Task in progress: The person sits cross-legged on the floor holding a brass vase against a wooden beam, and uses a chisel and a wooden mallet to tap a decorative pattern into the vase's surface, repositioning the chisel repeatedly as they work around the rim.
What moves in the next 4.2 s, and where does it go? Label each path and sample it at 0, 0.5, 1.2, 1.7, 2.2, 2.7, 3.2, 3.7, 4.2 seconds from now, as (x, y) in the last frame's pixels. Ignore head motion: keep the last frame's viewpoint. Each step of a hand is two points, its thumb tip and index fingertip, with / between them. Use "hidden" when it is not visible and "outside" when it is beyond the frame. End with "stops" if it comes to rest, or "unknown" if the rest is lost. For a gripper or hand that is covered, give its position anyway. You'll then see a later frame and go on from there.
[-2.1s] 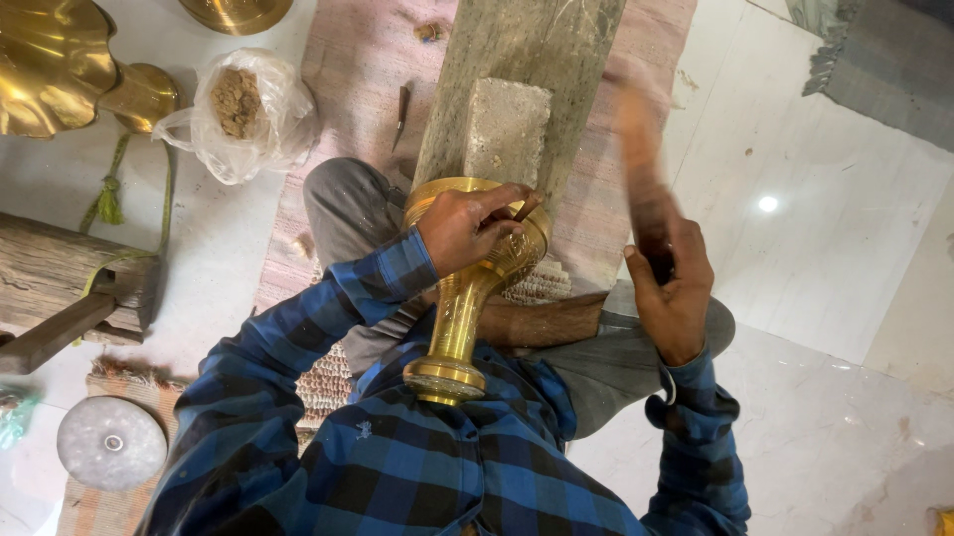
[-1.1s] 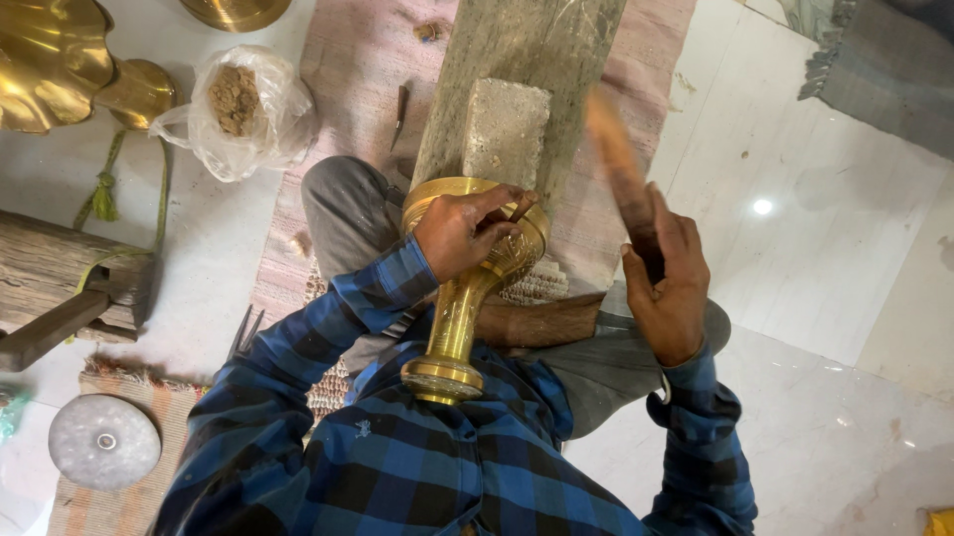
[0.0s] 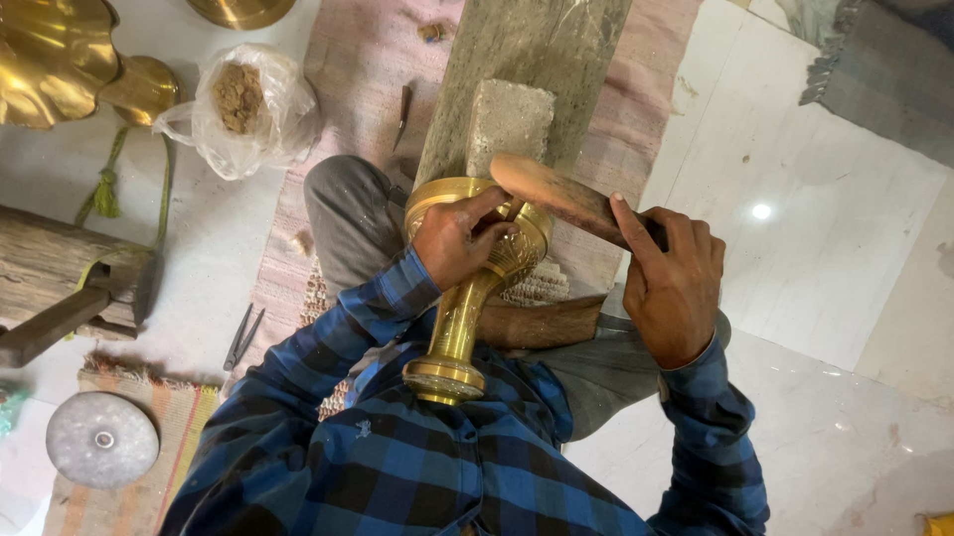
wooden mallet: (578, 203) (573, 206) (573, 191) (577, 183) (574, 208) (556, 210) (567, 177) (544, 203) (560, 209)
small metal chisel: (511, 211) (506, 214) (505, 213) (503, 214) (466, 212) (479, 221) (486, 219) stops
left hand: (508, 228)/(515, 193) (506, 229)/(510, 188) (505, 232)/(509, 197) (504, 234)/(504, 199) (481, 220)/(469, 193) (492, 236)/(486, 204) (493, 235)/(492, 200) (496, 235)/(493, 215) (494, 235)/(490, 211)
right hand: (639, 248)/(615, 202) (644, 255)/(613, 203) (633, 244)/(621, 192) (628, 244)/(624, 191) (619, 258)/(614, 206) (618, 249)/(595, 207) (635, 241)/(618, 176) (615, 230)/(582, 190) (625, 233)/(576, 197)

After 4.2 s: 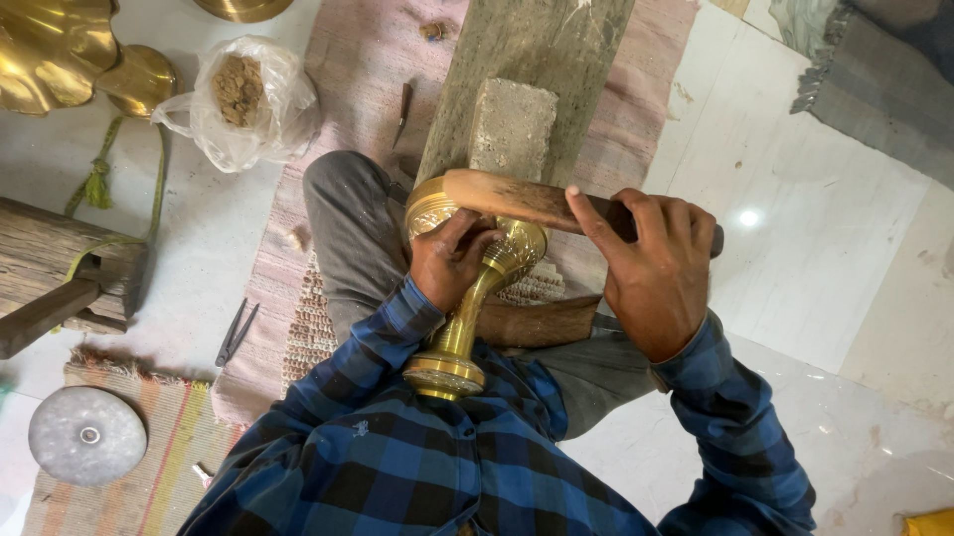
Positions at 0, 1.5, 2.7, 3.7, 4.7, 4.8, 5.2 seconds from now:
wooden mallet: (559, 208) (544, 205) (558, 215) (554, 213) (528, 212) (527, 213) (539, 217)
right hand: (623, 234)/(576, 197) (611, 232)/(579, 195) (622, 241)/(570, 200) (614, 237)/(564, 200) (592, 242)/(556, 197) (590, 238)/(555, 200) (604, 242)/(545, 207)

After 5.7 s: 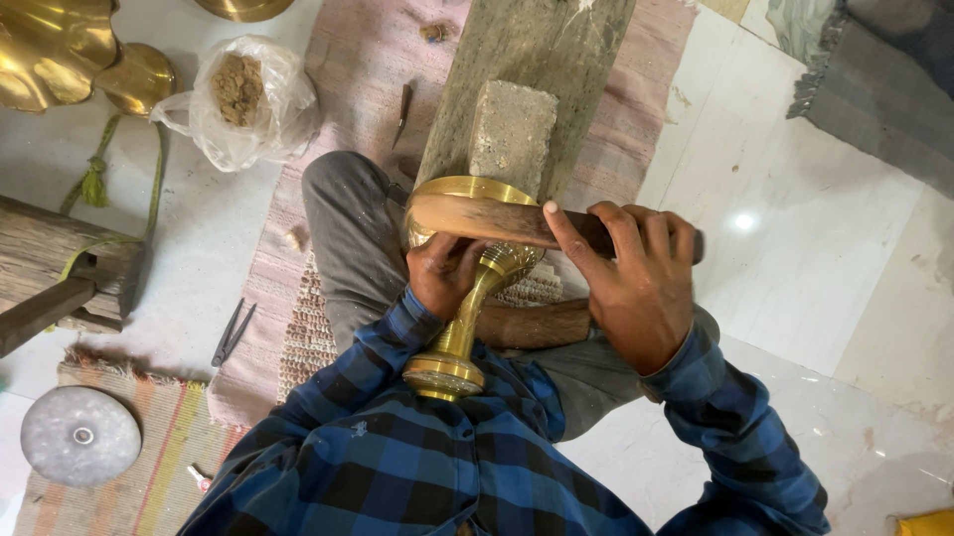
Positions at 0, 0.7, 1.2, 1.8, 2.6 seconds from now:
wooden mallet: (537, 226) (548, 225) (524, 217) (554, 227) (561, 227)
left hand: (482, 241)/(479, 224) (485, 242)/(481, 226) (482, 242)/(477, 222) (484, 243)/(479, 225) (502, 240)/(503, 204)
right hand: (607, 248)/(553, 214) (607, 243)/(551, 207) (585, 249)/(557, 203) (606, 246)/(559, 214) (596, 270)/(588, 223)

